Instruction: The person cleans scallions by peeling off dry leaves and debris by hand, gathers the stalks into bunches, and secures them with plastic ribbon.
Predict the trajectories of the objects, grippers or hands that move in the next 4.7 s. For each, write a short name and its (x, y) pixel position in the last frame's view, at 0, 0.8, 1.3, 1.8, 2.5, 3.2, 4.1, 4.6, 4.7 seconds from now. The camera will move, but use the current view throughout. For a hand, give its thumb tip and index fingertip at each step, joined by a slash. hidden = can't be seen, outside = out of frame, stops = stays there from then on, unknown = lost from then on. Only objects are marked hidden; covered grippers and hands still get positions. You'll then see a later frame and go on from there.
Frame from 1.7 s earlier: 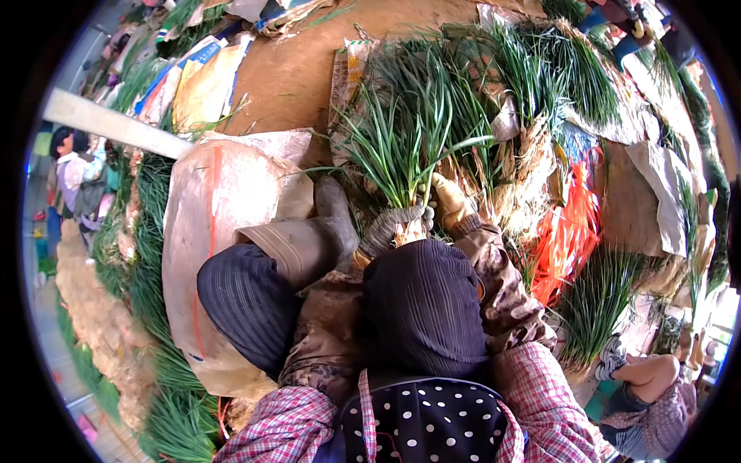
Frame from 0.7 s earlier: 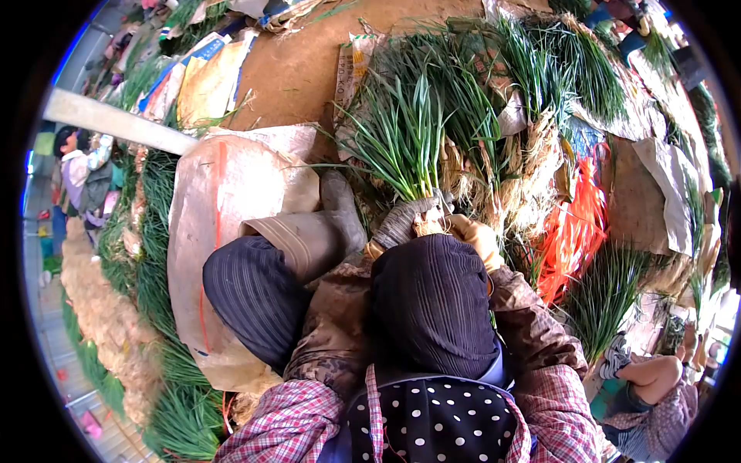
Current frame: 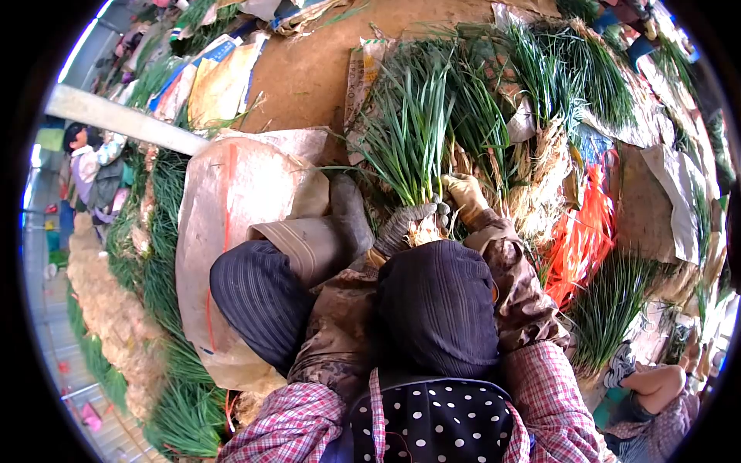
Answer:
thick bunch of scallions: (415, 166) (396, 155) (396, 163) (395, 164) (383, 164) (380, 173) (394, 171) (386, 172) (387, 172)
left hand: (432, 207)/(438, 200) (420, 201)/(425, 194) (423, 204)/(425, 196) (416, 196)/(418, 192) (405, 195)/(413, 182) (405, 196)/(416, 193) (423, 211)/(422, 213) (419, 205)/(424, 202) (418, 205)/(424, 202)
right hand: (439, 175)/(436, 179) (435, 216)/(436, 211) (441, 202)/(449, 198) (424, 170)/(423, 172) (468, 251)/(475, 251) (426, 204)/(433, 212) (424, 184)/(426, 187) (447, 221)/(447, 217) (455, 214)/(456, 205)

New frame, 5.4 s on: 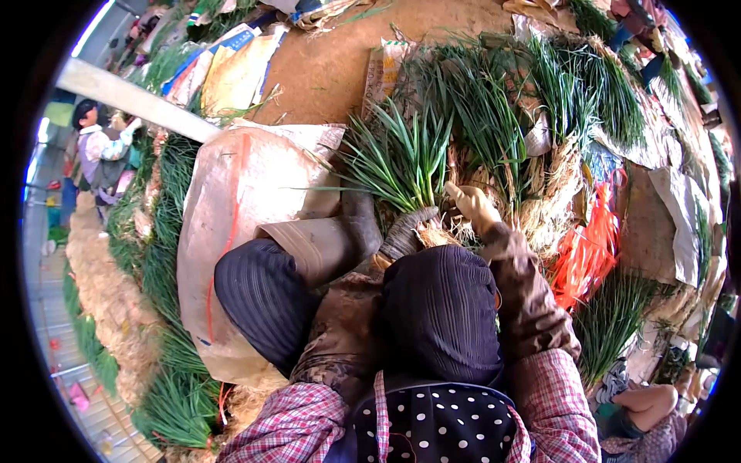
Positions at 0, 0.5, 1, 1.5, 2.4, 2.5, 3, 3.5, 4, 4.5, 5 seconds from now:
thick bunch of scallions: (408, 179) (404, 172) (393, 170) (399, 174) (403, 179) (402, 181) (408, 181) (407, 182) (402, 176) (418, 175) (435, 178)
left hand: (432, 208)/(441, 206) (426, 204)/(435, 198) (418, 198)/(425, 190) (422, 203)/(428, 195) (427, 213)/(434, 210) (426, 213)/(434, 210) (430, 213)/(436, 208) (428, 207)/(436, 205) (423, 204)/(431, 199) (434, 208)/(445, 200) (451, 215)/(461, 204)
right hand: (450, 188)/(450, 195) (444, 215)/(448, 216) (448, 181)/(453, 181) (431, 179)/(428, 193) (440, 207)/(438, 206) (457, 217)/(459, 216) (462, 226)/(470, 226) (446, 225)/(441, 221) (442, 188)/(438, 192) (443, 191)/(437, 191) (507, 235)/(517, 225)

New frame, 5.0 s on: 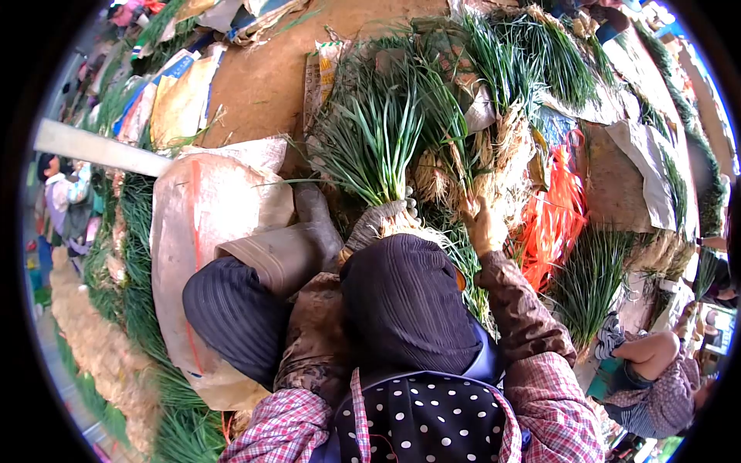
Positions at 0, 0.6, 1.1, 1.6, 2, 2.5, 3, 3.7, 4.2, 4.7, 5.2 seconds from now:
thick bunch of scallions: (377, 170) (362, 162) (366, 163) (369, 167) (370, 167) (371, 170) (361, 166) (377, 169) (402, 160) (443, 159) (521, 157)
left hand: (399, 204)/(408, 191) (386, 192)/(395, 175) (396, 193)/(402, 183) (403, 184)/(409, 183) (403, 196)/(408, 195) (408, 200)/(410, 198) (395, 189)/(405, 179) (405, 196)/(416, 197) (413, 195)/(424, 199) (421, 198)/(430, 200) (437, 210)/(445, 210)
right hand: (464, 214)/(473, 202) (468, 160)/(474, 153) (431, 143)/(438, 147) (412, 157)/(403, 167) (411, 189)/(412, 192) (410, 185)/(413, 185) (441, 203)/(441, 202) (433, 203)/(428, 200) (429, 167)/(419, 171) (442, 194)/(443, 191) (536, 283)/(585, 215)

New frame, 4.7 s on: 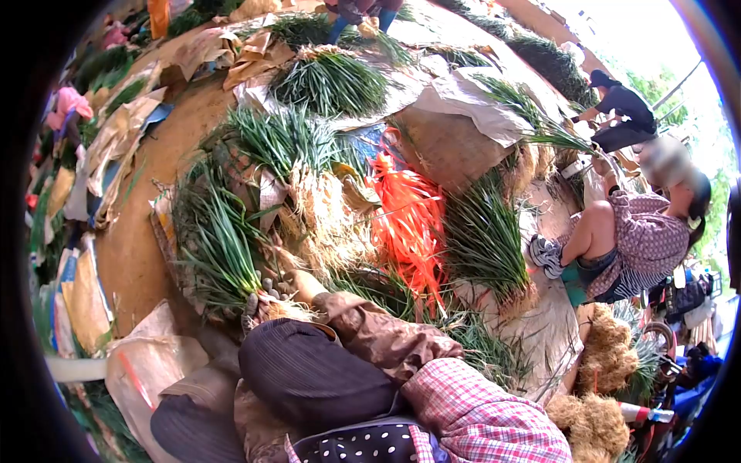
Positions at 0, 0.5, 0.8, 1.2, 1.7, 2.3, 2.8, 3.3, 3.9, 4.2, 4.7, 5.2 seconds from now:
thick bunch of scallions: (235, 270) (209, 272) (224, 282) outside hidden (166, 449) (166, 454) (164, 454) (163, 444) stops
left hand: (249, 303)/(258, 300) (257, 308)/(266, 303) (259, 317)/(266, 310) (155, 406)/(153, 388) (137, 461)/(132, 448) (193, 457)/(186, 452) (205, 444)/(182, 446) (181, 417)/(163, 421) (239, 285)/(222, 266) (247, 271)/(234, 255) (265, 265)/(256, 251) (279, 262)/(271, 249)
right hand: (277, 282)/(280, 278) (247, 352)/(216, 300) (262, 370)/(229, 339) (235, 399)/(235, 394) (222, 366)/(225, 370) (219, 374)/(225, 375) (267, 393)/(249, 385) (364, 308)/(355, 302) (290, 178)/(321, 166) (305, 176)/(308, 174) (318, 212)/(321, 197) (312, 187)/(321, 187)

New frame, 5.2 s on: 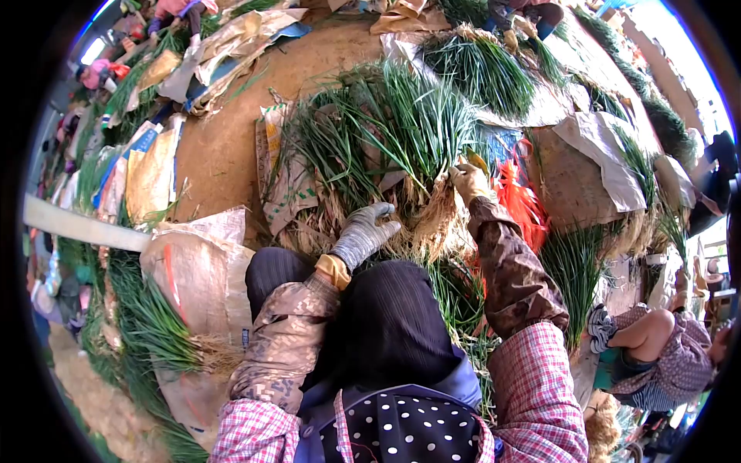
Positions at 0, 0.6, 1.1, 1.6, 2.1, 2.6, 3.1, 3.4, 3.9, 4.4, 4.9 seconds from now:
thin bunch of scallions: hidden hidden (419, 183) (386, 175) (404, 179) (415, 190) (400, 187) (365, 186) (392, 198) (372, 202) (357, 202)
left hand: (395, 226)/(390, 209) (407, 225)/(402, 208) (423, 225)/(420, 231) (394, 207)/(396, 211) (410, 217)/(409, 214) (408, 229)/(408, 225) (397, 223)/(394, 221) (395, 222)/(396, 225) (407, 237)/(406, 245) (393, 241)/(386, 245) (381, 238)/(378, 238)
right hand: (451, 168)/(457, 171) (449, 166)/(455, 169) (420, 217)/(415, 220) (431, 211)/(437, 207) (423, 230)/(431, 229) (423, 205)/(417, 210) (405, 252)/(406, 254) (437, 194)/(447, 199) (406, 277)/(405, 260) (399, 249)/(398, 248) (417, 244)/(423, 248)

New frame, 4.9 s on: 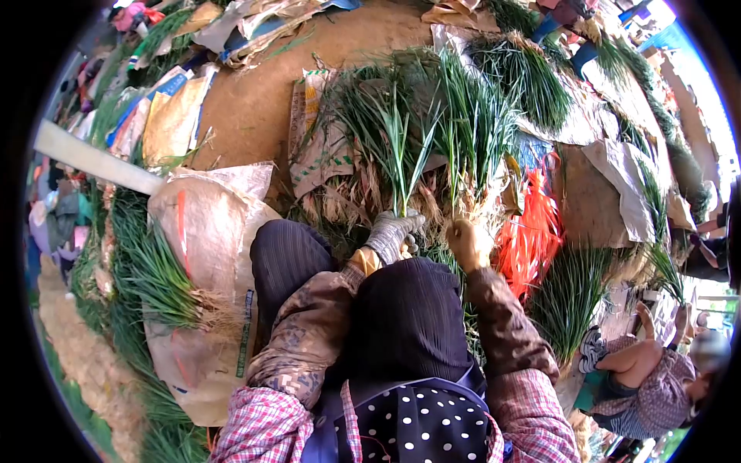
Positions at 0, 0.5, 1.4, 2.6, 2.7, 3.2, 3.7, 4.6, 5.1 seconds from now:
thin bunch of scallions: (404, 176) (395, 173) (386, 172) (389, 176) (391, 178) (394, 180) (408, 180) (423, 186) (419, 181)
left hand: (422, 216)/(418, 216) (414, 205)/(414, 210) (405, 210)/(402, 212) (413, 214)/(409, 213) (413, 217)/(407, 217) (413, 218)/(410, 216) (418, 222)/(413, 223) (436, 231)/(431, 231) (433, 225)/(427, 222)
right hand: (451, 229)/(456, 234) (445, 217)/(454, 211) (443, 190)/(443, 188) (414, 247)/(417, 246) (413, 239)/(416, 240) (421, 201)/(410, 201) (425, 247)/(431, 248) (456, 220)/(460, 224) (446, 204)/(452, 206)

